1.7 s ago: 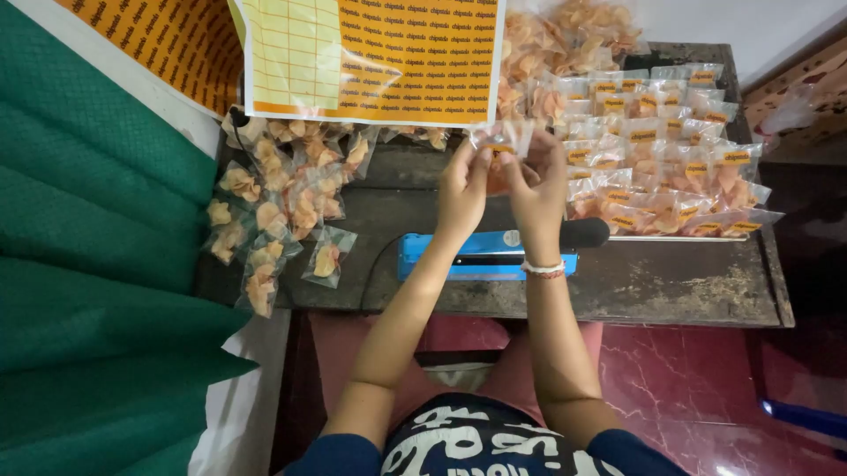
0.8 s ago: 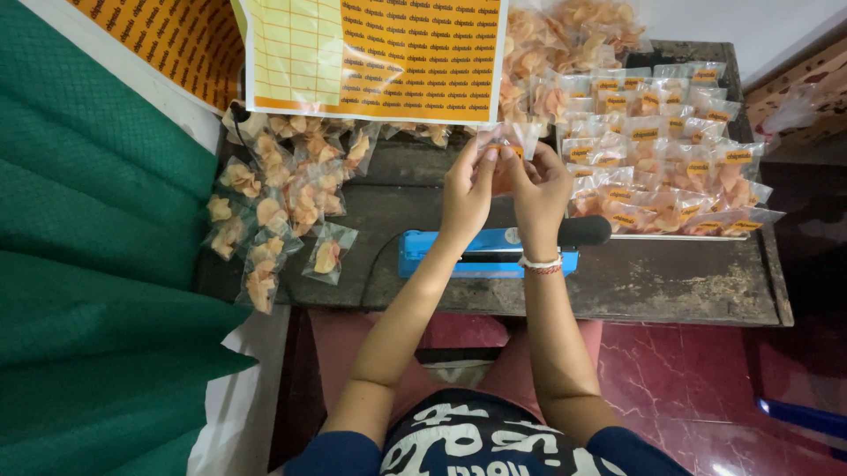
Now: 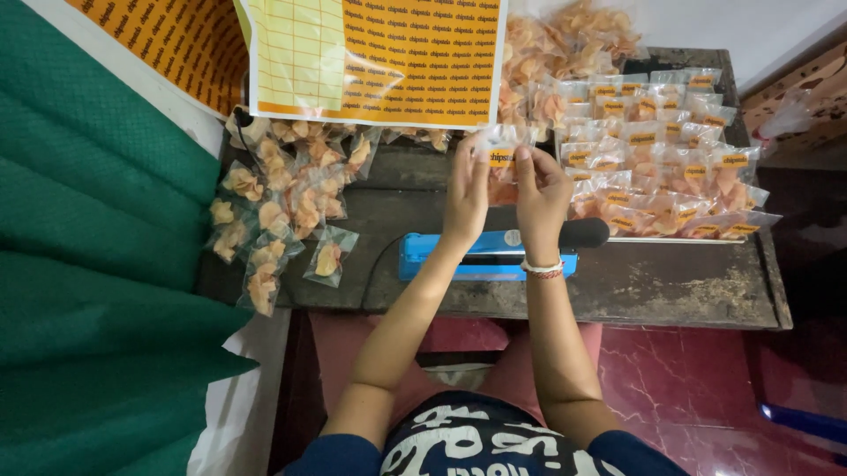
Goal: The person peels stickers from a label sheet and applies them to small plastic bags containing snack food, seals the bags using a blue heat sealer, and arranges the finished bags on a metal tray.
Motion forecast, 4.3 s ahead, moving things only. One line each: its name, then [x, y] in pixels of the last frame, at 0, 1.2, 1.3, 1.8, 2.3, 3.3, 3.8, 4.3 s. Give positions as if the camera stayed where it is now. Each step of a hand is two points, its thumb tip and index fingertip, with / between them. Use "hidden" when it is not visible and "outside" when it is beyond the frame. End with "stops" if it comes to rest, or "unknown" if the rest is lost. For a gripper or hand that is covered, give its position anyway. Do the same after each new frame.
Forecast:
small clear snack bag with orange label: [503, 161] [493, 183] stops
left hand: [485, 150]/[490, 129] [483, 171]/[481, 148] [484, 173]/[480, 152] [485, 174]/[484, 154] [484, 173]/[485, 153] [495, 177]/[485, 155] [488, 174]/[481, 153] [484, 170]/[481, 151]
right hand: [523, 154]/[515, 151] [502, 169]/[505, 171] [503, 170]/[506, 173] [509, 174]/[506, 178] [499, 179]/[504, 182] [506, 177]/[504, 181] stops

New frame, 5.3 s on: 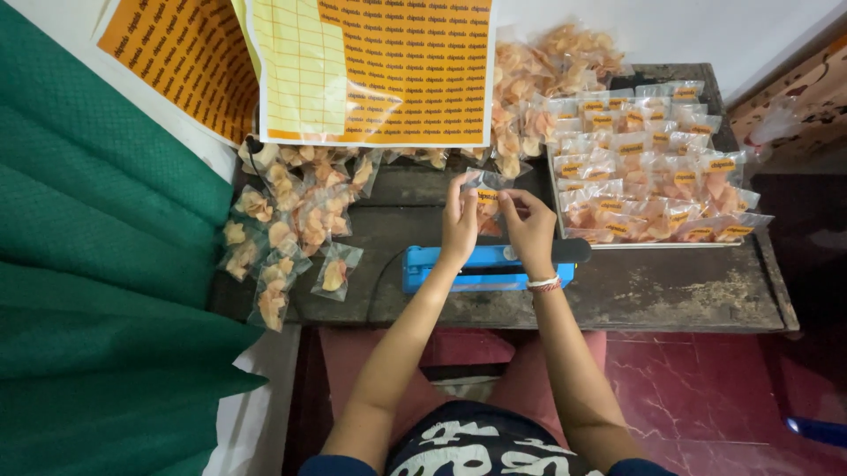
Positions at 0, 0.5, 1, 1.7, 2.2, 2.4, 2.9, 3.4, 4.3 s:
left hand: [472, 187]/[475, 171] [472, 186]/[475, 170] [498, 197]/[480, 176] [481, 189]/[473, 177] [475, 186]/[477, 177] [479, 188]/[477, 177] [476, 187]/[474, 174] [474, 183]/[475, 171] [491, 190]/[482, 175]

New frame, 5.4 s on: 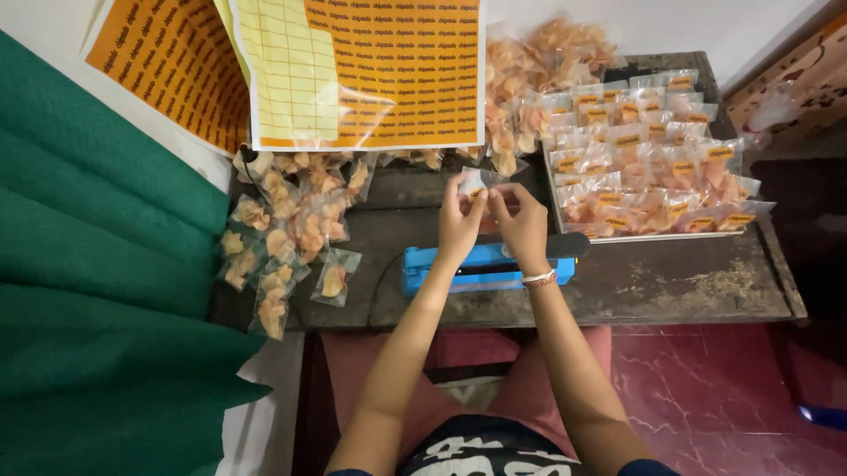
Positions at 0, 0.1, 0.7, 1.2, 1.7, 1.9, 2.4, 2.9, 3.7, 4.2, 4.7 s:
small clear snack bag with orange label: [482, 198] [480, 197] [483, 199] [516, 182] [695, 107] [677, 114] [669, 109] [663, 131] stops
orange and yellow sticker sheet: [364, 70] [364, 70] [364, 70] [364, 70] [364, 70] [364, 70] [364, 70] [353, 65] [379, 84] [409, 165] [415, 165]
left hand: [491, 192]/[474, 176] [486, 191]/[471, 175] [469, 188]/[470, 175] [460, 182]/[465, 169] [460, 184]/[467, 170] [458, 182]/[466, 169] [455, 180]/[462, 168] [461, 176]/[468, 164] [464, 173]/[466, 163] [434, 157]/[434, 146] [333, 146]/[280, 126]
right hand: [489, 191]/[490, 192] [491, 190]/[493, 191] [495, 188]/[493, 191] [537, 172]/[531, 177] [718, 93]/[705, 102] [690, 106]/[682, 117] [659, 118]/[685, 104] [475, 104]/[490, 109] [478, 138]/[487, 113] [521, 142]/[548, 117] [426, 157]/[430, 152]

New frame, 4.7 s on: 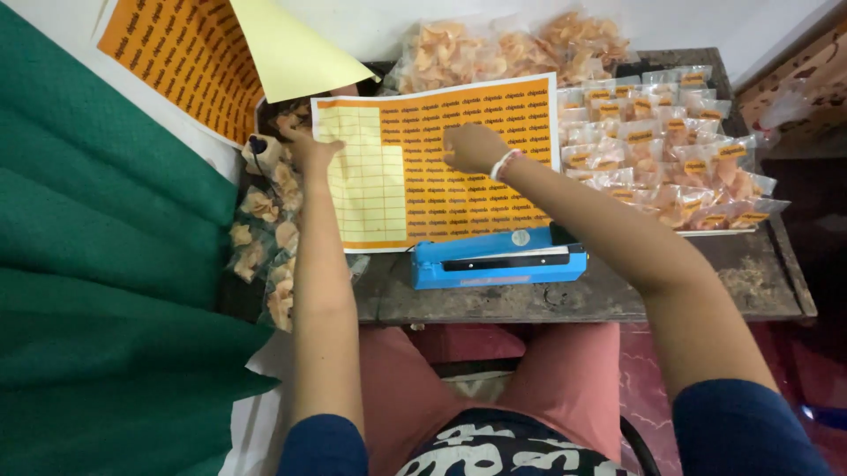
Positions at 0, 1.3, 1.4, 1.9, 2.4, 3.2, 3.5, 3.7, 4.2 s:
orange and yellow sticker sheet: [437, 164] [441, 161] [441, 162] [441, 162] [443, 160] [394, 130] [374, 135] [375, 137] [387, 163]
small orange sticker: hidden [396, 145] [395, 146] [400, 144] [404, 138] [462, 102] [532, 100] [547, 109] hidden
left hand: [343, 141]/[289, 120] [377, 150]/[355, 128] [379, 148]/[358, 126] [379, 149]/[357, 125] [378, 146]/[355, 124] [321, 105]/[310, 75] [293, 107]/[273, 79] [281, 109]/[258, 88] [287, 104]/[228, 70]
right hand: [442, 154]/[446, 150] [388, 147]/[389, 140] [389, 147]/[388, 143] [394, 143]/[392, 144] [398, 136]/[399, 139] [468, 92]/[470, 92] [526, 98]/[532, 100] [562, 118]/[547, 109] [548, 131]/[557, 124]

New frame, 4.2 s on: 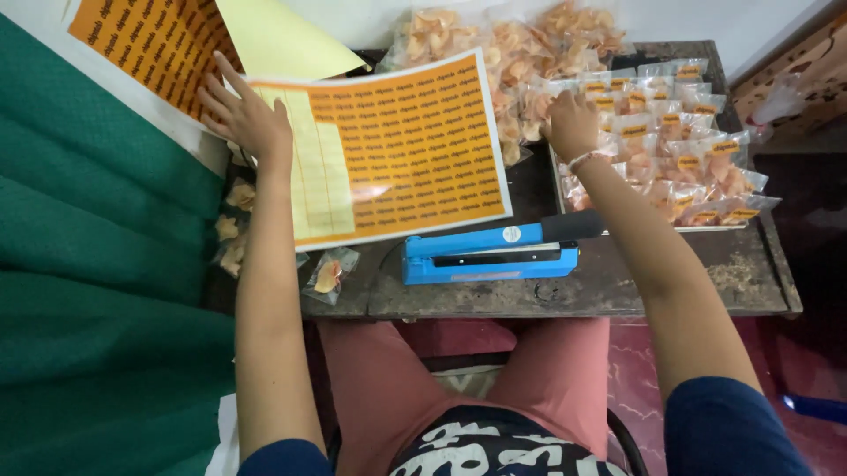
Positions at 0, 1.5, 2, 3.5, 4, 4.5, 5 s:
small orange sticker: hidden [555, 98] [516, 130] [503, 144] [498, 147] [496, 154] [494, 156]
small clear snack bag: [543, 106] [496, 135] [513, 144] [501, 152] [498, 152] [492, 158] [490, 160]
left hand: [277, 94]/[214, 58] [475, 133]/[460, 106] [496, 150]/[493, 130] [490, 156]/[491, 137] [485, 152]/[490, 141] [481, 148]/[487, 146] [478, 147]/[484, 148]
right hand: [544, 123]/[554, 116] [558, 108]/[554, 79] [525, 135]/[520, 104] [494, 147]/[499, 124] [507, 138]/[500, 122] [516, 150]/[489, 134] [520, 165]/[495, 138]

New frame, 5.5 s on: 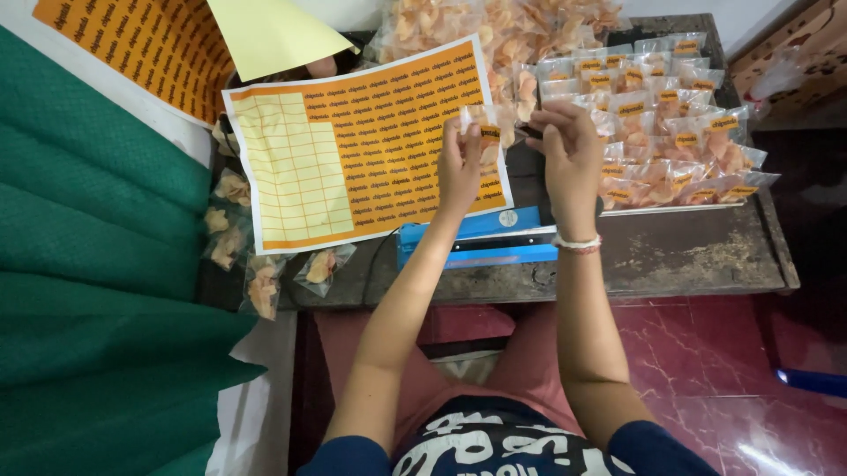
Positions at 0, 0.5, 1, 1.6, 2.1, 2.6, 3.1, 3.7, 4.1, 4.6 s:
right hand: [553, 130]/[544, 105] [465, 124]/[519, 91] [468, 126]/[513, 104] [474, 129]/[483, 133] [477, 128]/[483, 132] [489, 127]/[483, 129] [503, 128]/[481, 146] [483, 130]/[478, 137] [493, 131]/[481, 138] [505, 128]/[482, 149]

